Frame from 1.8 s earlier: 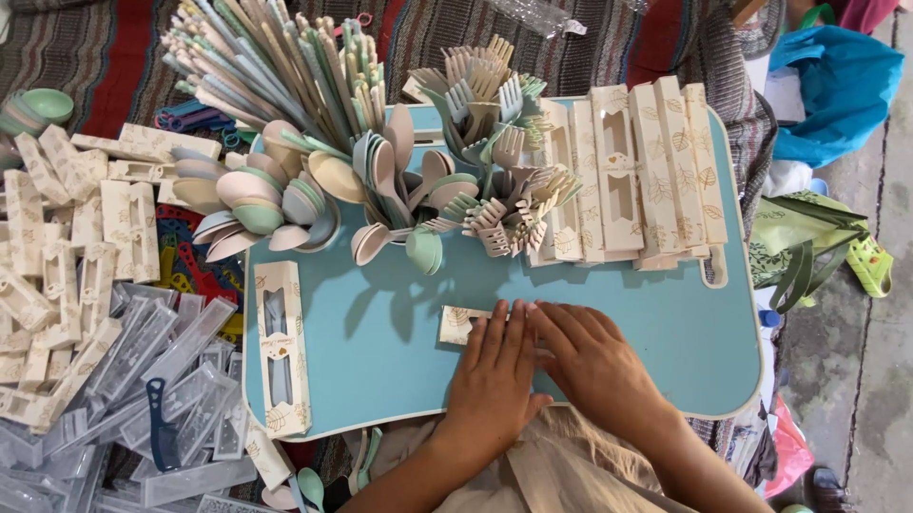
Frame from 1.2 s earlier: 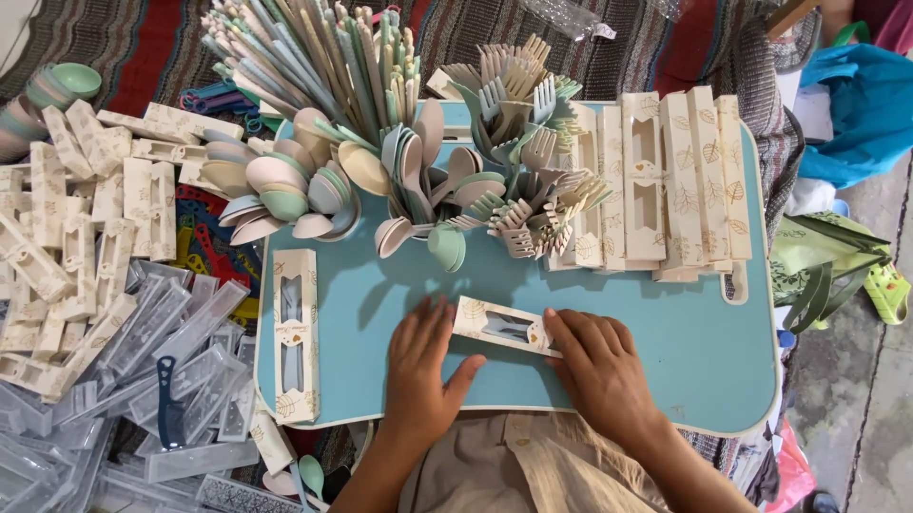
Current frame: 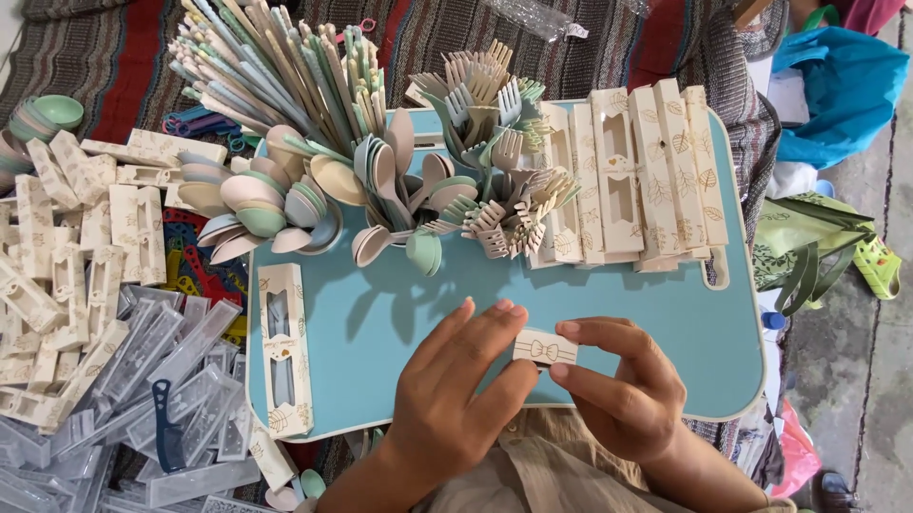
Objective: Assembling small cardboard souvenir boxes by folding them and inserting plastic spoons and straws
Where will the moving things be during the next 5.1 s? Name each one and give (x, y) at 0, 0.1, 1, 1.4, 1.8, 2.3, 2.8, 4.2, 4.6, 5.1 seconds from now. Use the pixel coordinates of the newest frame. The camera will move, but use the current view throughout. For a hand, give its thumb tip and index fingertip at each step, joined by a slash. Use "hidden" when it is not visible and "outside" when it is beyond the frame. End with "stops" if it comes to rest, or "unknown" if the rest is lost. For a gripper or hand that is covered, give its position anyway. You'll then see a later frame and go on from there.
cream window box with blue cutlery inside: (544, 353) (543, 356) (546, 359) (546, 356) (541, 378) (544, 377) (539, 378) (521, 350) stops
left hand: (530, 377)/(523, 371) (528, 374)/(521, 370) (540, 388)/(543, 373) (534, 380)/(544, 364) (546, 405)/(542, 403) (546, 380)/(545, 348) (514, 379)/(523, 344) (493, 366)/(497, 339) stops
right hand: (558, 376)/(556, 374) (548, 375)/(554, 374) (557, 382)/(563, 364) (556, 377)/(561, 371) (553, 402)/(560, 404) (569, 398)/(580, 401) (559, 408)/(574, 365) (527, 361)/(513, 342) stops

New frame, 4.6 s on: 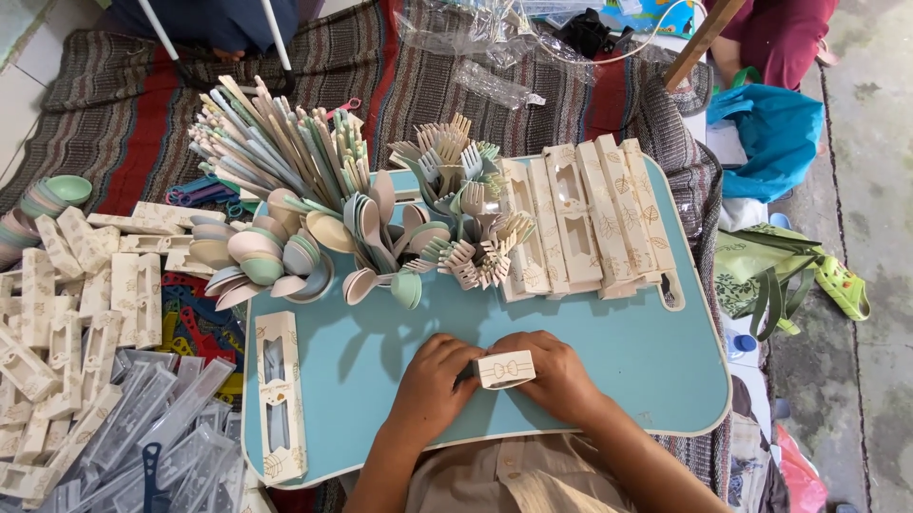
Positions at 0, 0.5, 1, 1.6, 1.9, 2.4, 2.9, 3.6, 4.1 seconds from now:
cream window box with blue cutlery inside: (502, 370) (501, 371) (501, 369) (515, 385) (522, 398) (492, 408) (360, 381) (264, 379) (269, 374)
left hand: (476, 384)/(481, 357) (477, 385)/(483, 356) (481, 381)/(486, 353) (525, 397)/(516, 356) (530, 409)/(529, 372) (483, 400)/(485, 370) (382, 403)/(339, 350) (296, 395)/(276, 352) (300, 392)/(278, 344)
right hand: (508, 378)/(494, 356) (509, 377)/(495, 356) (507, 373)/(495, 348) (503, 379)/(496, 356) (501, 380)/(493, 360) (497, 378)/(485, 359) (491, 378)/(483, 361) stops

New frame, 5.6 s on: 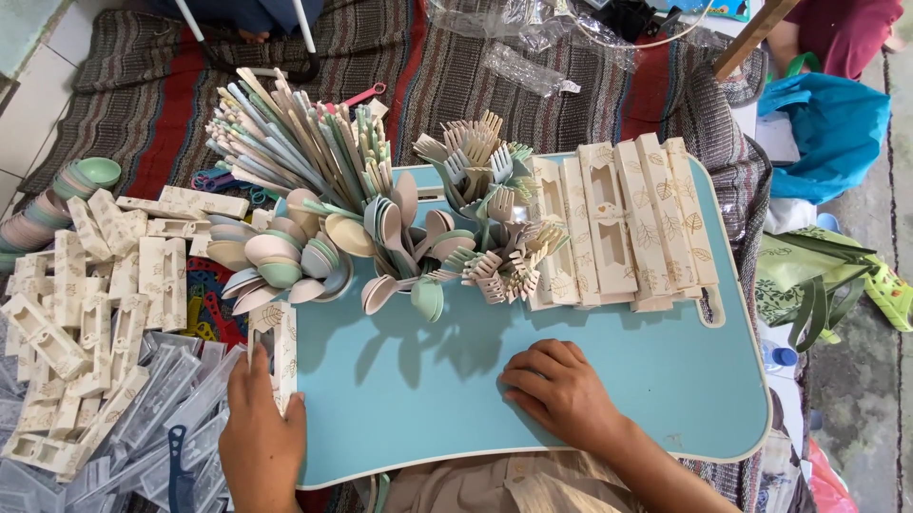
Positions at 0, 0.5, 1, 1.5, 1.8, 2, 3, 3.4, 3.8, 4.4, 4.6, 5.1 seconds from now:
empty cream leaf-print window box: (666, 212) (666, 212) (666, 212) (666, 212) (666, 218) (667, 220) (671, 326) (572, 390) (568, 383) (572, 387) (567, 388) (547, 366)
left hand: (294, 406)/(258, 350) (306, 398)/(249, 352) (462, 421)/(453, 388) (511, 414)/(508, 389) (510, 413)/(508, 388) (510, 414)/(507, 388) (509, 420)/(508, 388) (468, 411)/(469, 374) (469, 412)/(468, 375) (469, 420)/(476, 383) (472, 416)/(471, 382) (464, 402)/(453, 365)
right hand: (510, 394)/(505, 380) (510, 395)/(506, 381) (576, 343)/(580, 342) (642, 320)/(654, 271) (647, 310)/(661, 285) (645, 310)/(662, 297) (797, 353)/(799, 342) (671, 373)/(671, 363) (666, 364)/(663, 354) (668, 368)/(664, 353) (659, 376)/(657, 359) (638, 374)/(638, 333)

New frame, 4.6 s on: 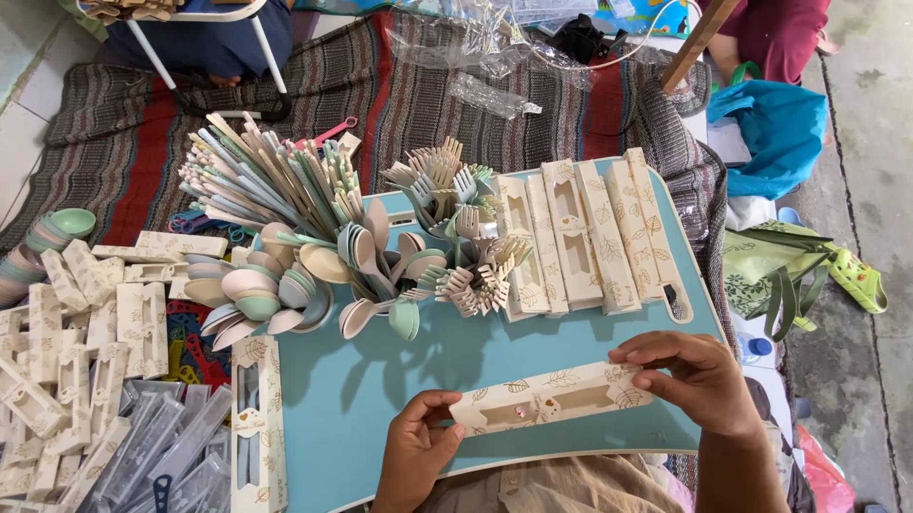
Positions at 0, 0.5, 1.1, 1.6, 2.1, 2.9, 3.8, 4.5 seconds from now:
empty cream leaf-print window box: (551, 399) (531, 379) (533, 391) (531, 401) (579, 440) (554, 468) (548, 434) (546, 432)
left hand: (462, 435)/(459, 401) (453, 421)/(441, 385) (446, 422)/(433, 384) (444, 421)/(439, 390) (501, 456)/(492, 417) (525, 457)/(537, 433) (558, 473)/(561, 476) (538, 463)/(537, 469)
right hand: (638, 381)/(634, 364) (618, 380)/(614, 340) (630, 398)/(626, 369) (643, 409)/(643, 400) (676, 418)/(679, 431) (593, 507)/(587, 482) (588, 447)/(557, 417) (563, 483)/(564, 470)

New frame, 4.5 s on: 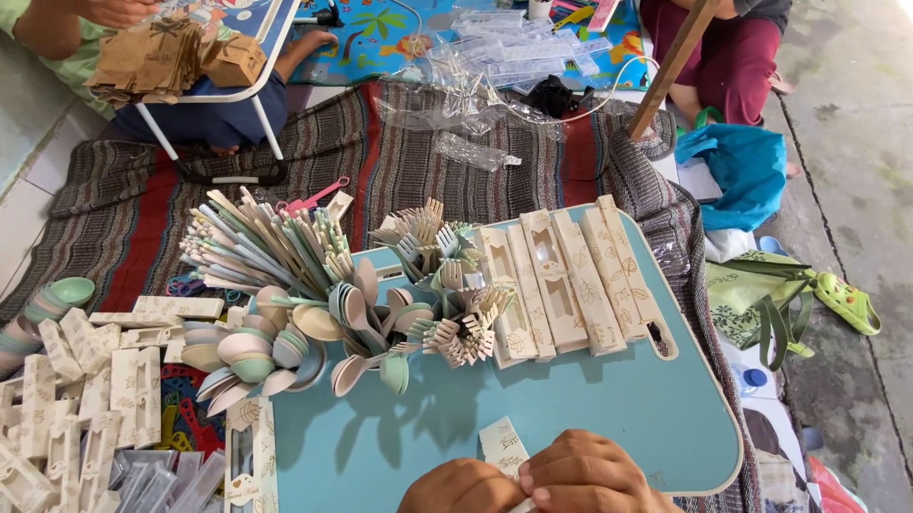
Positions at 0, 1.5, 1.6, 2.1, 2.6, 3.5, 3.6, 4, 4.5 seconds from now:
empty cream leaf-print window box: (509, 462) (509, 464) (507, 464) (504, 462) (502, 457) (513, 441) stops
left hand: (516, 496)/(514, 502) (532, 504)/(499, 507) (528, 499)/(498, 502) (527, 479)/(494, 494) (512, 463)/(504, 439) (509, 432)/(497, 424) stops
right hand: outside/(537, 501) (541, 500)/(548, 473) (535, 490)/(547, 469) (520, 496)/(543, 465) (513, 456)/(503, 430) (511, 431)/(508, 415) (517, 451)/(507, 415) (512, 445)/(501, 419) (516, 438)/(500, 416)

